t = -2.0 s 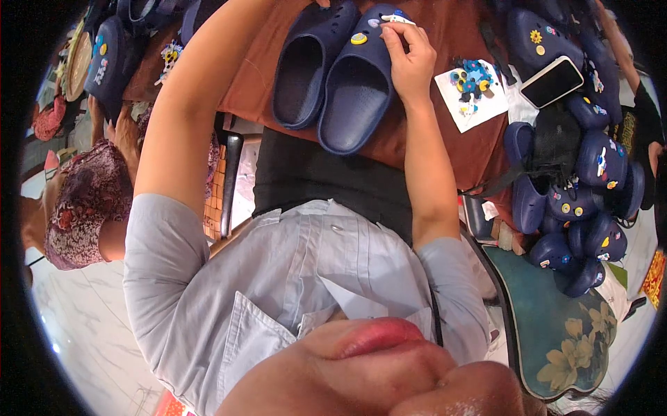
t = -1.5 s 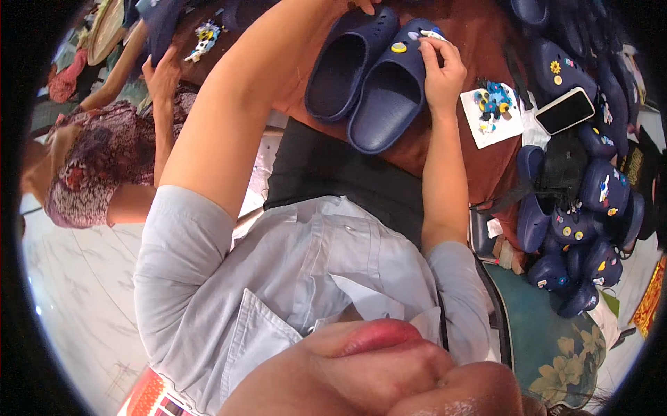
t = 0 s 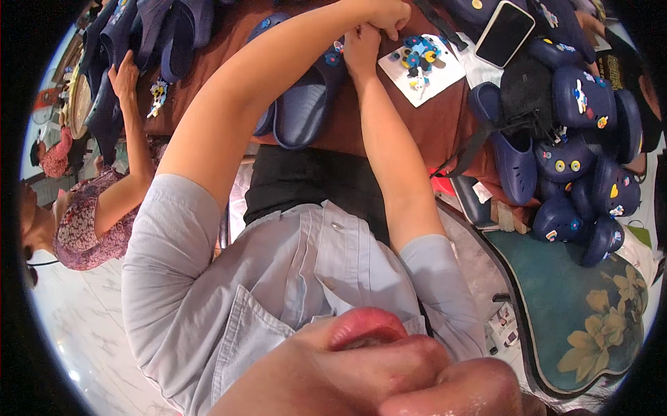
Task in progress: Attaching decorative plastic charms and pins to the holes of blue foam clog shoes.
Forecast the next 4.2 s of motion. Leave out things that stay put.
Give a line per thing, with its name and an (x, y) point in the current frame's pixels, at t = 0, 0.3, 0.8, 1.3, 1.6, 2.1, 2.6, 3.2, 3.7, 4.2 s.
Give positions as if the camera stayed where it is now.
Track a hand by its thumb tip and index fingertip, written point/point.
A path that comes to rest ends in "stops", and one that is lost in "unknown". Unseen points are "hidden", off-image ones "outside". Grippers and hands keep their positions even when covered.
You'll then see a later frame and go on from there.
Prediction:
small light-blue charm: (400, 26) outside (314, 14) (256, 36) (259, 44) (256, 50) (267, 53) (254, 52) (240, 52) (240, 52)
small pink and blue oval charm: hidden hidden hidden hidden hidden hidden hidden hidden (411, 48) outside
left hand: (392, 41)/(393, 30) (389, 8)/(389, 8) outside (256, 32)/(257, 36) (259, 47)/(261, 44) (263, 49)/(255, 52) (267, 59)/(258, 53) (310, 20)/(310, 14) (384, 59)/(396, 54) outside

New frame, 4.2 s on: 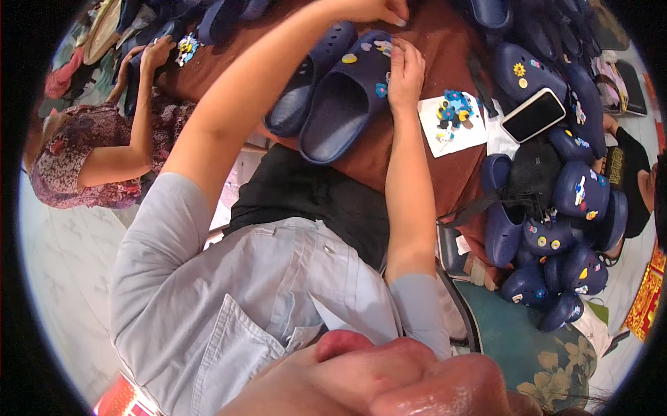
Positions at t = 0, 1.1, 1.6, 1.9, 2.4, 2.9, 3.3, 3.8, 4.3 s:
small pink and blue oval charm: (402, 23) (352, 42) hidden hidden hidden hidden hidden (333, 35) hidden
left hand: (398, 24)/(396, 21) (348, 41)/(345, 35) (341, 50)/(345, 31) (336, 41)/(340, 34) (332, 47)/(326, 43) (326, 43)/(330, 41) (351, 31)/(353, 23) (330, 40)/(338, 32) (327, 43)/(340, 31)
right hand: (391, 48)/(390, 40) (410, 58)/(409, 51) (403, 58)/(402, 48) (397, 52)/(397, 43) (394, 55)/(397, 45) (391, 53)/(395, 43) (398, 54)/(401, 44) (388, 51)/(392, 42) (387, 53)/(393, 45)

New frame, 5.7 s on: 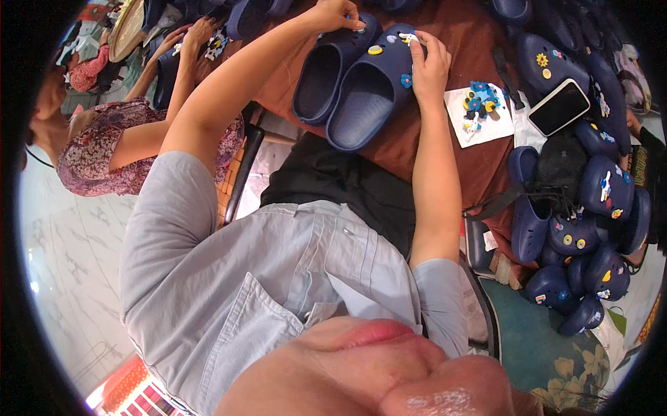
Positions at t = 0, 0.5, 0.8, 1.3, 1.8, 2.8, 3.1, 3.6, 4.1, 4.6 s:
left hand: (361, 31)/(352, 26) (356, 33)/(352, 24) (359, 36)/(354, 28) (360, 28)/(357, 23) (357, 30)/(352, 25) (351, 32)/(351, 20) (356, 36)/(362, 20) (350, 43)/(358, 23) (355, 36)/(356, 25) (356, 30)/(354, 20)

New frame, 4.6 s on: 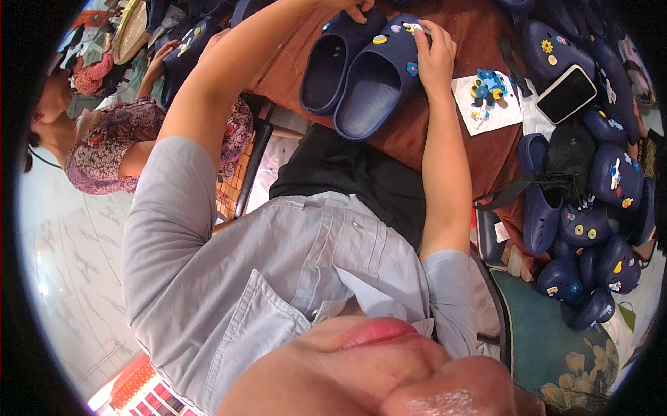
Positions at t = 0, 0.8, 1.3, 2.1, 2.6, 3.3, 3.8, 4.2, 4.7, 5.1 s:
small blue and yellow charm: hidden hidden hidden (500, 96) (502, 89) (416, 46) (346, 27) (369, 34) (373, 34) (377, 34)
left hand: (364, 24)/(362, 14) (360, 34)/(372, 20) (360, 9)/(358, 2) (473, 106)/(479, 108) (479, 86)/(471, 76) outside (345, 22)/(343, 23) (371, 31)/(373, 27) (372, 35)/(370, 37) (360, 29)/(373, 32)
right hand: (418, 34)/(423, 25) (416, 37)/(423, 28) (419, 34)/(424, 25) (429, 29)/(430, 27) (428, 29)/(428, 28) (428, 29)/(426, 25) (439, 33)/(433, 32) (439, 33)/(433, 31) (433, 31)/(433, 26) (380, 43)/(381, 35)

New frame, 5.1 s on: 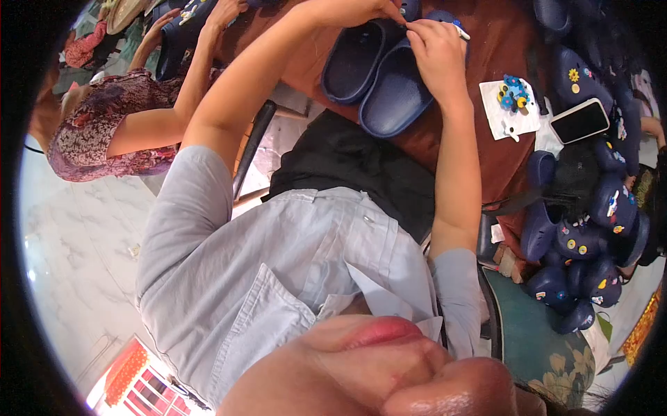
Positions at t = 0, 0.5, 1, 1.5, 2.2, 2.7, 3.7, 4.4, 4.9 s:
navy clog with few charms: (360, 54) (358, 48) (363, 45) (368, 47) (368, 50) (365, 43) (364, 29) outside hidden
navy clog with yellow, white and blue flower charms: (404, 79) (404, 79) (404, 79) (404, 79) (404, 79) (404, 79) (414, 77) outside hidden
small blue and yellow charm: (404, 25) (396, 27) (393, 23) (391, 23) (393, 23) (388, 21) (390, 25) hidden hidden
left hand: (387, 17)/(400, 21) (364, 15)/(366, 0) (357, 37)/(368, 18) (351, 44)/(354, 25) (349, 40)/(351, 24) (345, 36)/(346, 22) (399, 66)/(406, 26) unknown
right hand: (408, 35)/(409, 26) (397, 44)/(403, 32) (400, 39)/(402, 31) (408, 45)/(400, 33) (416, 36)/(409, 18) (432, 28)/(428, 8) (493, 53)/(490, 48) (470, 52)/(471, 45) (439, 51)/(442, 44)

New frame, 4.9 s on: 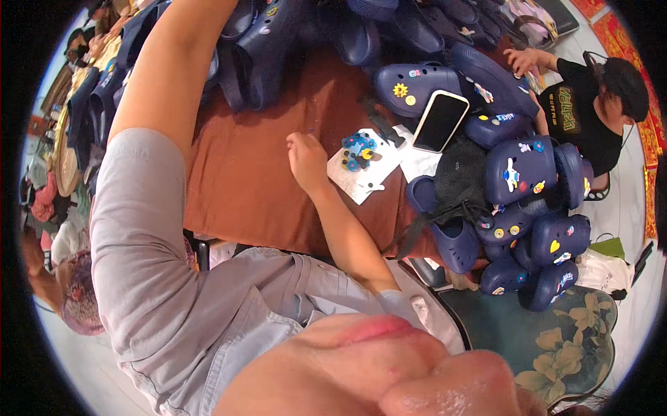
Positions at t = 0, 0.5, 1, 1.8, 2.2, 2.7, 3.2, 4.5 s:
navy clog with blue lettering charm: hidden hidden hidden hidden hidden (167, 27) (204, 157) (238, 175)
navy clog with pink heart charm: hidden hidden hidden hidden hidden (189, 3) (258, 153) (282, 182)
left hand: outside outside (177, 28)/(181, 14) outside outside outside (238, 158)/(240, 140) (267, 188)/(274, 174)
right hand: (296, 148)/(295, 141) (304, 145)/(301, 138) (312, 134)/(308, 131) (308, 142)/(304, 138) (305, 144)/(302, 141) (310, 135)/(306, 131) (317, 122)/(315, 115) (306, 125)/(312, 123)

